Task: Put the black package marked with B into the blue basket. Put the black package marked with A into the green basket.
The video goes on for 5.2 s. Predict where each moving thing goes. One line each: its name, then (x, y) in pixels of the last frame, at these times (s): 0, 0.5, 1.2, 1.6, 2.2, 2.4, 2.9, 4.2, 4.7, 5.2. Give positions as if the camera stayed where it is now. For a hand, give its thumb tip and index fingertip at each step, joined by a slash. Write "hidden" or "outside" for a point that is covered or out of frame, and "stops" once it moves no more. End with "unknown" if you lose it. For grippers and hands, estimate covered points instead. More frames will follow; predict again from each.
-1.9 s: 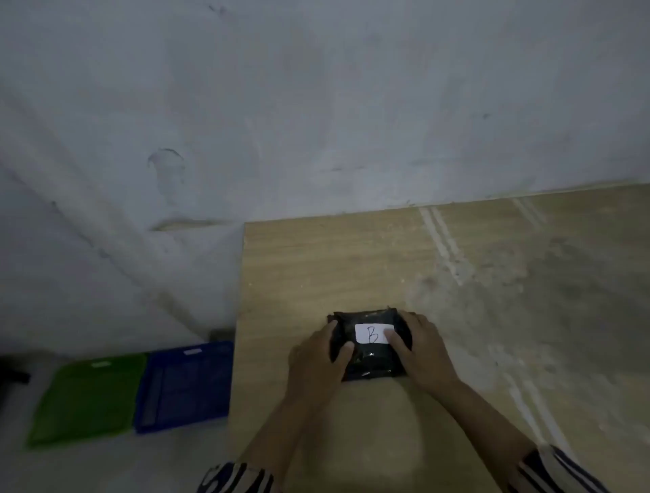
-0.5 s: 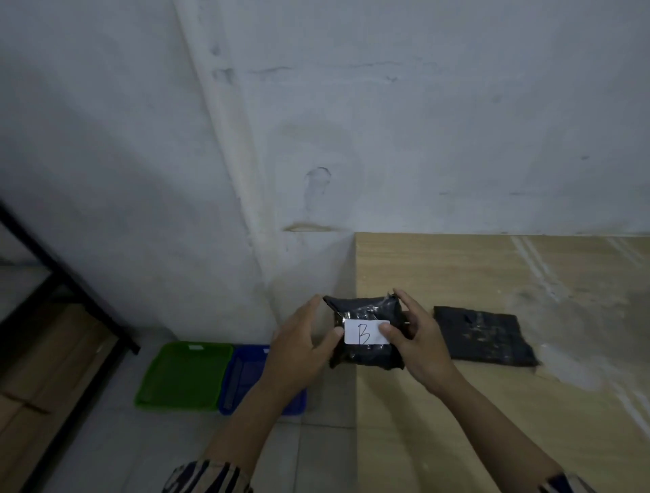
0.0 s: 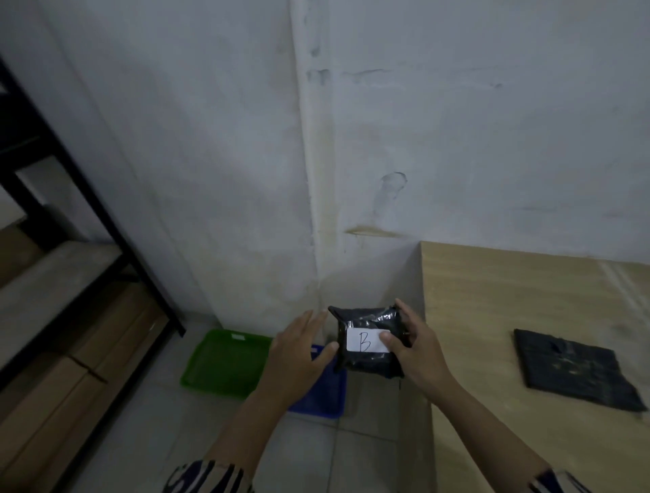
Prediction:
black package marked B: (370, 342) (285, 305) (288, 350) (289, 365) stops
left hand: (335, 338)/(323, 303) (265, 300)/(266, 277) (273, 346)/(271, 331) (279, 360)/(273, 345) (276, 364)/(275, 348) (279, 364)/(276, 348) (264, 342)/(266, 324) (431, 270)/(421, 225) (535, 334)/(523, 293) (546, 363)/(534, 335)
right hand: (381, 335)/(394, 297) (294, 303)/(310, 281) (292, 347)/(301, 335) (292, 362)/(300, 351) (285, 362)/(293, 361) (285, 363)/(295, 357) (283, 343)/(294, 334) (469, 267)/(487, 237) (599, 335)/(618, 315) (612, 361)/(603, 352)

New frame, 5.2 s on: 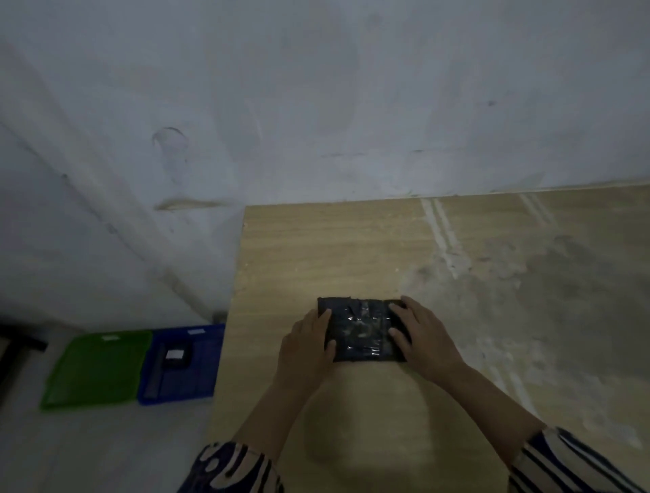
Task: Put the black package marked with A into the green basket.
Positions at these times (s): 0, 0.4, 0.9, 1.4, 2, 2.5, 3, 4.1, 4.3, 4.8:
black package marked A: (363, 329) (366, 325) (371, 291) (376, 272) (329, 274) (291, 236) (221, 257) outside outside outside
left hand: (333, 333)/(328, 303) (339, 353)/(334, 313) (326, 281)/(330, 283) (340, 255)/(338, 237) (326, 236)/(312, 169) (253, 229)/(235, 220) (205, 244)/(177, 194) outside outside outside
right hand: (386, 320)/(391, 306) (390, 337)/(391, 324) (400, 286)/(395, 270) (398, 238)/(392, 216) (366, 221)/(352, 206) (361, 219)/(389, 161) (331, 219)/(328, 187) (22, 305)/(25, 285) outside/(1, 303) outside

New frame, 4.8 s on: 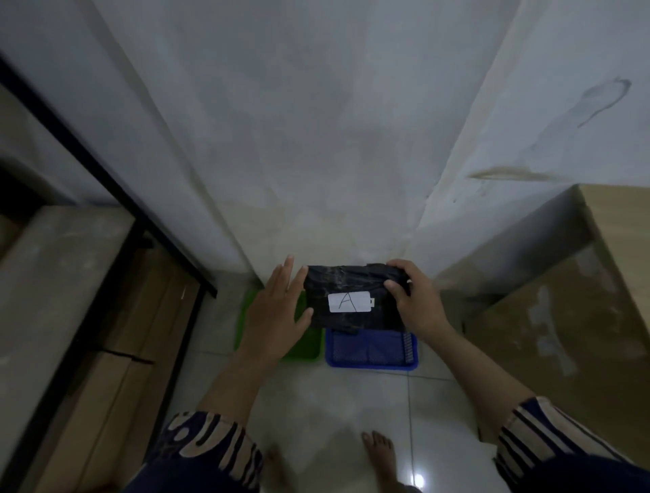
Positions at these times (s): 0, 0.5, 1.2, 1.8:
black package marked A: (354, 299) (271, 310) (276, 321) (270, 313)
left hand: (312, 305)/(303, 262) (248, 315)/(246, 293) (255, 320)/(254, 305) (254, 317)/(249, 303)
right hand: (387, 279)/(385, 266) (292, 299)/(296, 289) (289, 316)/(291, 311) (279, 305)/(284, 299)

